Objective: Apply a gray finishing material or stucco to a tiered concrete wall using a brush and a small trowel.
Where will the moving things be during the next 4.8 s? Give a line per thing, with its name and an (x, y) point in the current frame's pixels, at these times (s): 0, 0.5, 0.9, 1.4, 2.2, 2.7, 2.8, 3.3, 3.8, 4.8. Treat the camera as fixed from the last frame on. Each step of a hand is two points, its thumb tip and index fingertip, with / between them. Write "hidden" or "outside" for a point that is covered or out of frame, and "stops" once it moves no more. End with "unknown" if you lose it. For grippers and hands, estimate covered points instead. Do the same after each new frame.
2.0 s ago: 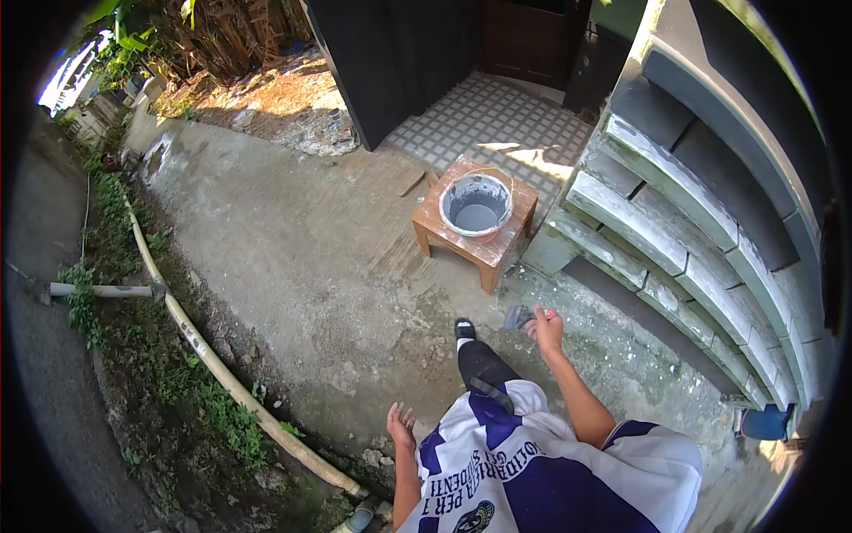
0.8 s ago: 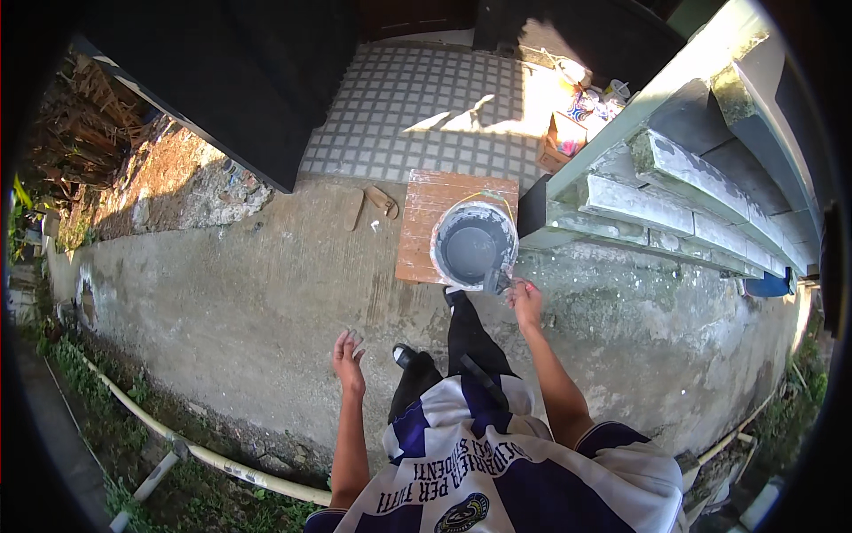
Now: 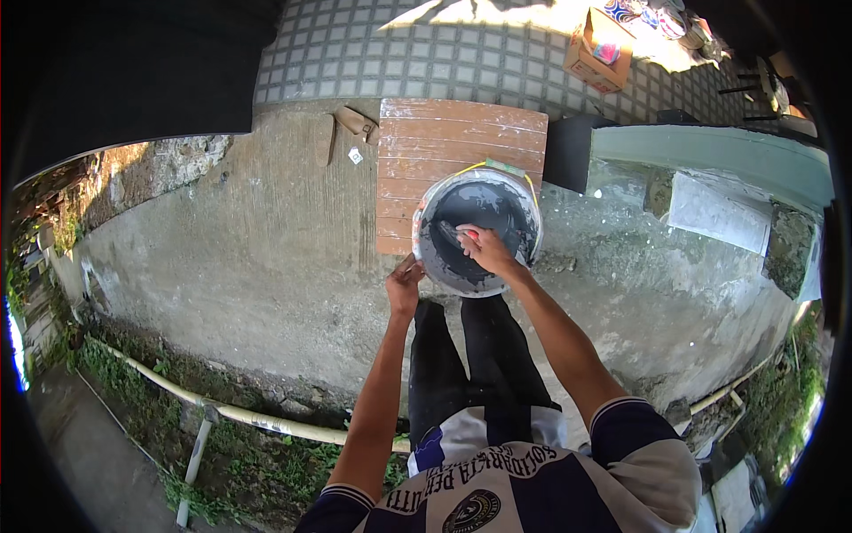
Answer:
wide paintbrush with red-tipped handle: (458, 235) (462, 246) (459, 237) (456, 226) (472, 233) (469, 232) (470, 235) (470, 242) (472, 243) (481, 237)
right hand: (461, 235)/(462, 230) (461, 237)/(465, 236) (452, 235)/(462, 236) (448, 217)/(457, 222) (469, 227)/(476, 231) (469, 229)/(475, 229) (471, 231)/(474, 232) (474, 242)/(475, 239) (477, 242)/(477, 238) (494, 221)/(489, 232)

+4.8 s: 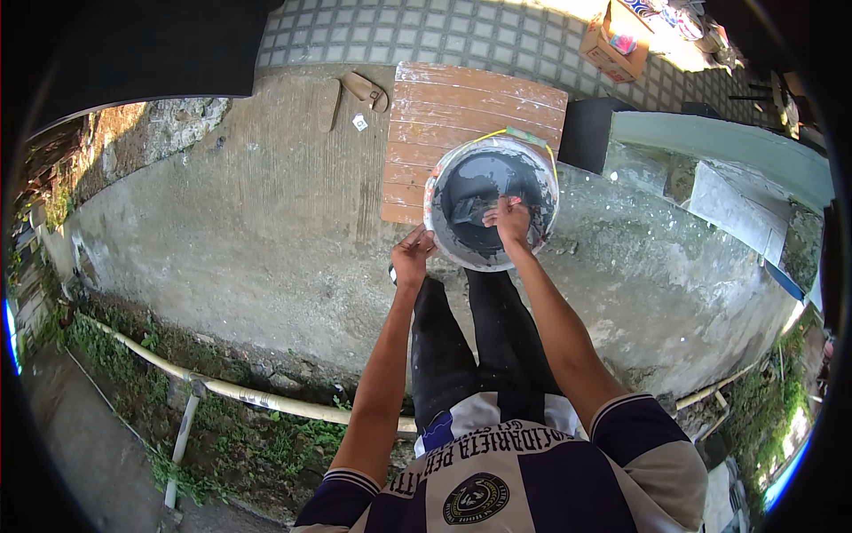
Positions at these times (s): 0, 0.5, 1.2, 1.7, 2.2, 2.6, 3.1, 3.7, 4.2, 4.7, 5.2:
wide paintbrush with red-tipped handle: (487, 209) (467, 204) (546, 306) (556, 395) (625, 420) (660, 433) (707, 412) (750, 359) (759, 347) (793, 339) hidden
left hand: (430, 235)/(428, 225) (426, 235)/(425, 225) (360, 286)/(361, 276) (358, 313)/(357, 303) (475, 300)/(475, 286) (568, 316)/(570, 303) (650, 297)/(649, 279) (680, 308)/(683, 296) (675, 334)/(678, 326) (666, 337)/(668, 329) (663, 340)/(670, 332)
right hand: (502, 194)/(496, 205) (465, 199)/(475, 203) (558, 329)/(551, 317) (535, 401)/(541, 396) (610, 430)/(611, 429) (647, 437)/(645, 440) (698, 419)/(695, 416) (746, 371)/(751, 361) (763, 361)/(762, 350) (781, 361)/(782, 355) (813, 327)/(821, 333)

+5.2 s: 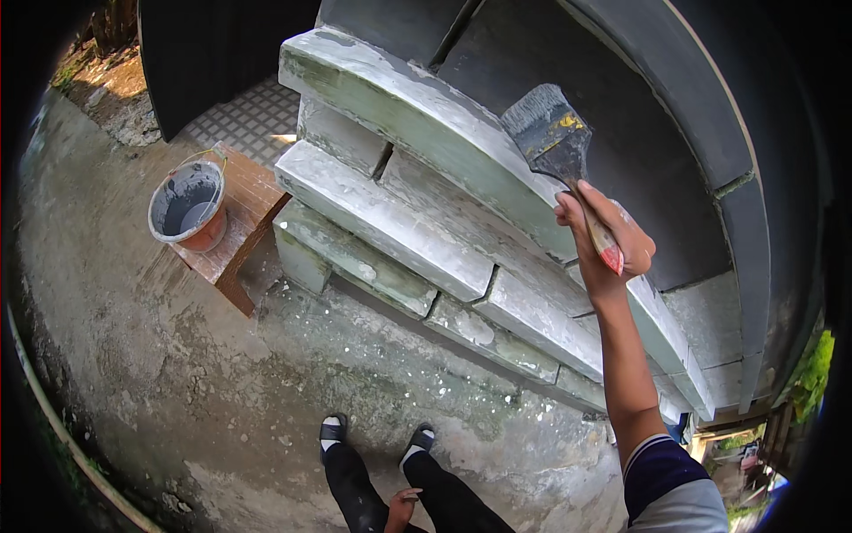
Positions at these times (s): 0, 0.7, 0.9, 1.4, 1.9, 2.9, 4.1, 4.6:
wide paintbrush with red-tipped handle: (566, 167) (558, 53) (587, 66) (693, 213) (623, 124) (584, 124) (558, 56) (554, 48)
left hand: (412, 502)/(421, 491) (417, 493)/(424, 491) (417, 496)/(425, 494) (419, 496)/(425, 494) (417, 500)/(423, 495) (412, 493)/(417, 488) (397, 493)/(405, 488) (394, 493)/(406, 487)
right hand: (559, 205)/(581, 188) (543, 55)/(564, 44) (576, 70)/(600, 64) (695, 211)/(697, 211) (626, 132)/(638, 125) (595, 144)/(603, 133) (557, 55)/(559, 48) (560, 47)/(560, 42)

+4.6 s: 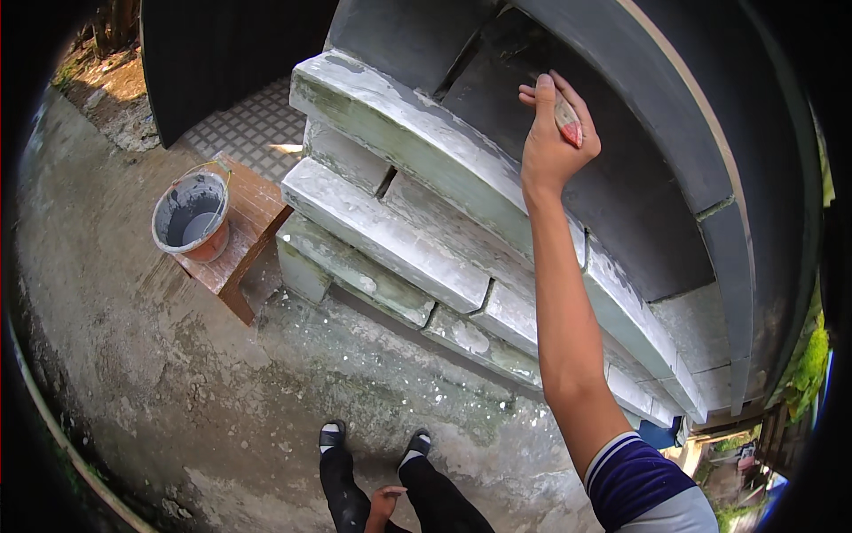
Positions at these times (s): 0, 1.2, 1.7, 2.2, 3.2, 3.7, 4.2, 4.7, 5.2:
wide paintbrush with red-tipped handle: (546, 87) (607, 191) (478, 100) (488, 104) (628, 223) (549, 158) (638, 285) (599, 243) (632, 291)
left hand: (392, 498)/(403, 492) (394, 486)/(402, 478) (395, 488)/(404, 483) (392, 490)/(403, 482) (389, 487)/(397, 483) (394, 490)/(403, 486) (387, 493)/(396, 488) (366, 486)/(365, 472) (335, 509)/(331, 499)
right hand: (552, 87)/(551, 80) (605, 193)/(608, 184) (476, 118)/(481, 105) (493, 117)/(498, 106) (625, 232)/(628, 226) (562, 173)/(565, 165) (635, 291)/(641, 284) (596, 256)/(608, 245) (629, 307)/(631, 298)

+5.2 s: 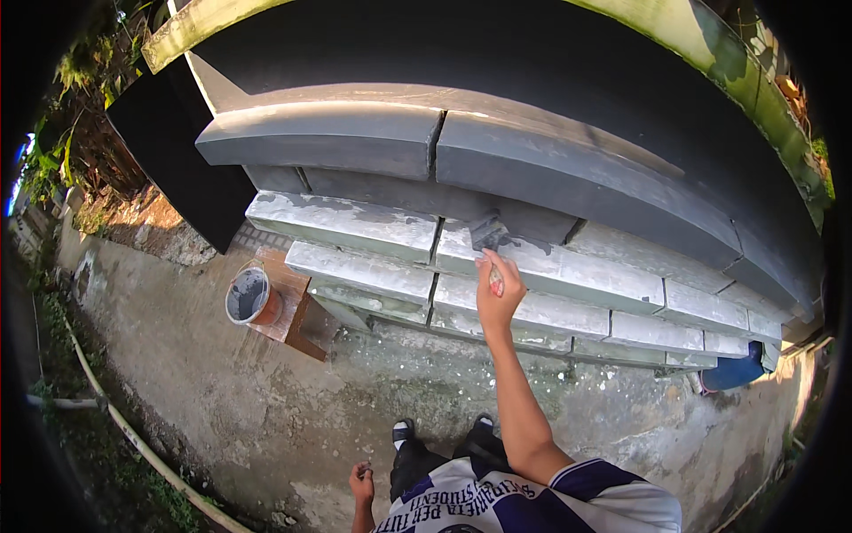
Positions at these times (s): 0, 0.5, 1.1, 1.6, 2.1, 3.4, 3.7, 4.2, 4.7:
wide paintbrush with red-tipped handle: (491, 249) (538, 261) (478, 267) (405, 243) (361, 227) (345, 225) (346, 222) (390, 232) (424, 235)
left hand: (370, 472)/(368, 465) (387, 504)/(388, 501) (326, 485)/(331, 481) (279, 466)/(284, 464) (235, 422)/(242, 421) (243, 384)/(250, 383) (248, 381)/(254, 380) (254, 386)/(261, 385) (260, 373)/(266, 372)
right hand: (494, 263)/(493, 256) (542, 255)/(533, 256) (475, 274)/(470, 275) (396, 247)/(396, 246) (355, 229)/(353, 229) (349, 221)/(344, 223) (340, 221)/(338, 222) (395, 238)/(391, 239) (424, 245)/(416, 241)

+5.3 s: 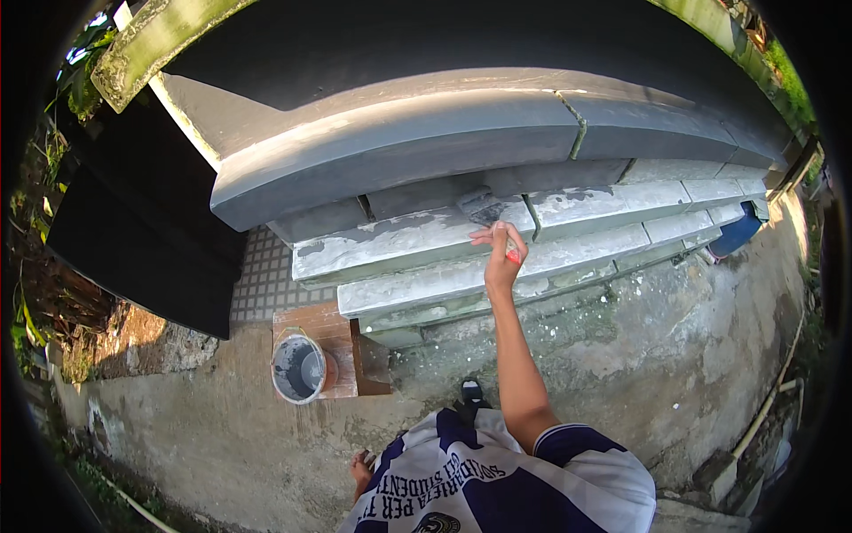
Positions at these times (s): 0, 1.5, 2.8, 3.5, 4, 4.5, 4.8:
wide paintbrush with red-tipped handle: (493, 221) (508, 223) (430, 208) (400, 221) (394, 227) (414, 211) (425, 235)
left hand: (360, 453)/(361, 448) (362, 443)/(361, 440) (338, 464)/(340, 460) (336, 474)/(338, 470) (338, 473)/(341, 468) (342, 471)/(345, 467) (348, 464)/(349, 460)
right hand: (500, 224)/(488, 230) (504, 218)/(496, 231) (413, 207)/(409, 215) (389, 217)/(384, 228) (385, 232)/(385, 235) (404, 208)/(397, 209) (421, 229)/(414, 234)

